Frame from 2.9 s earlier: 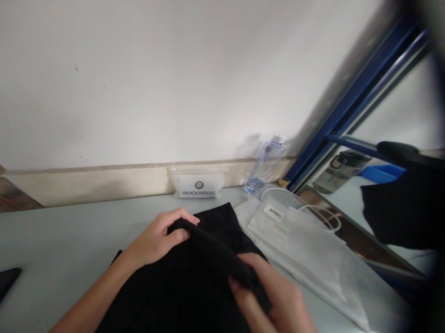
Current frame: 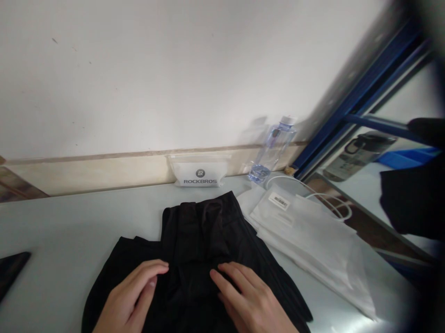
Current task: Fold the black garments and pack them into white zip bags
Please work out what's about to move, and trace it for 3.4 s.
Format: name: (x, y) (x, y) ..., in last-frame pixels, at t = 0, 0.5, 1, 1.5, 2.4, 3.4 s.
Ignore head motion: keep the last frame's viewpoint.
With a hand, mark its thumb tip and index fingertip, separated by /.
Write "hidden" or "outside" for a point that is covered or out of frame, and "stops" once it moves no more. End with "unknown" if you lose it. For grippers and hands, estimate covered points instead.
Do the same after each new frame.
black garment: (196, 270) (199, 274) (204, 270) (201, 256) (197, 242) (197, 217)
left hand: (156, 280)/(168, 272) (177, 280)/(183, 284) (195, 307)/(206, 293) (188, 252)/(191, 263) (186, 246)/(189, 247) (188, 210)/(195, 208)
right hand: (231, 293)/(209, 275) (232, 293)/(211, 277) (234, 294)/(210, 279) (221, 254)/(212, 256) (216, 258)/(203, 242) (210, 228)/(199, 221)

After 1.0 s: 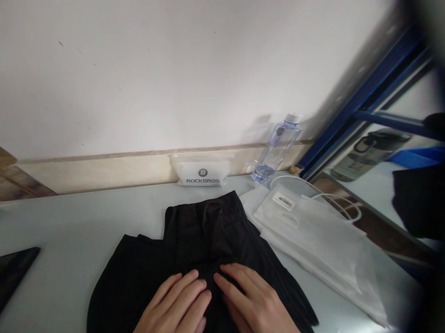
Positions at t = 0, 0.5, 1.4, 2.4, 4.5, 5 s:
black garment: (207, 270) (204, 256) (199, 242) (200, 217) (208, 267) (213, 268)
frosted white zip bag: (316, 245) (316, 245) (316, 245) (316, 245) (227, 228) (198, 250)
left hand: (197, 306)/(208, 293) (191, 251)/(193, 263) (188, 245)/(192, 246) (191, 209)/(197, 207) (215, 239)/(219, 241) unknown
right hand: (237, 295)/(212, 279) (223, 254)/(214, 256) (219, 258)/(205, 242) (213, 228)/(202, 221) (221, 259)/(232, 278) (212, 246)/(210, 224)

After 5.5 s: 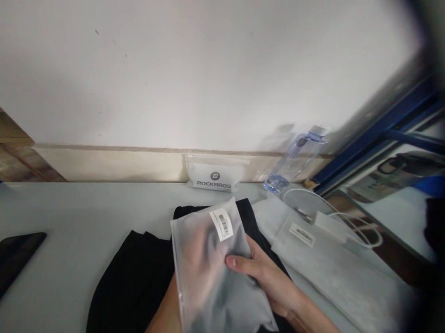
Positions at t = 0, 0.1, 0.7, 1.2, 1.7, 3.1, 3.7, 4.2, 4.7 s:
black garment: (233, 282) (227, 267) (268, 248) (267, 259) (264, 270) hidden hidden hidden hidden
black garment: (184, 213) (184, 213) (184, 213) (184, 213) (184, 213) (184, 213) (184, 213) (184, 213) (230, 305)
frosted white zip bag: (221, 276) (229, 262) (274, 246) (269, 254) (250, 259) (163, 176) stops
left hand: (216, 240)/(221, 227) (203, 237)/(211, 222) (227, 277)/(250, 273) (231, 309)/(235, 316) (290, 310)/(282, 323) (159, 216)/(162, 205) unknown
right hand: (230, 257)/(218, 229) (239, 237)/(230, 222) (277, 215)/(263, 201) (275, 220)/(260, 209) (262, 231)/(248, 233) (209, 190)/(206, 185) (243, 284)/(226, 255) (260, 237)/(252, 216) (265, 227)/(262, 225)

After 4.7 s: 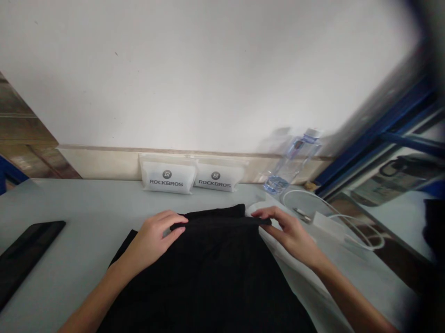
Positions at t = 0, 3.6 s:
black garment: (219, 277) (226, 272)
left hand: (182, 226)/(187, 225) (225, 292)/(227, 268)
right hand: (260, 222)/(257, 221) (246, 273)/(234, 243)

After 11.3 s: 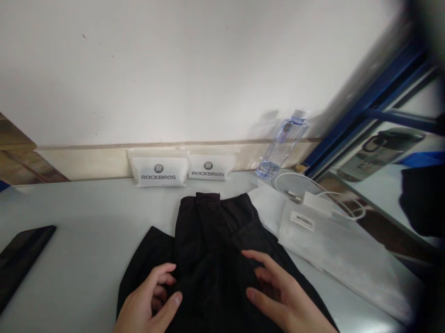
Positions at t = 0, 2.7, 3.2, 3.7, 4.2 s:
black garment: (217, 273) (222, 317) (225, 305) (219, 293) (221, 289)
left hand: (171, 288)/(174, 270) (179, 330)/(188, 296) unknown

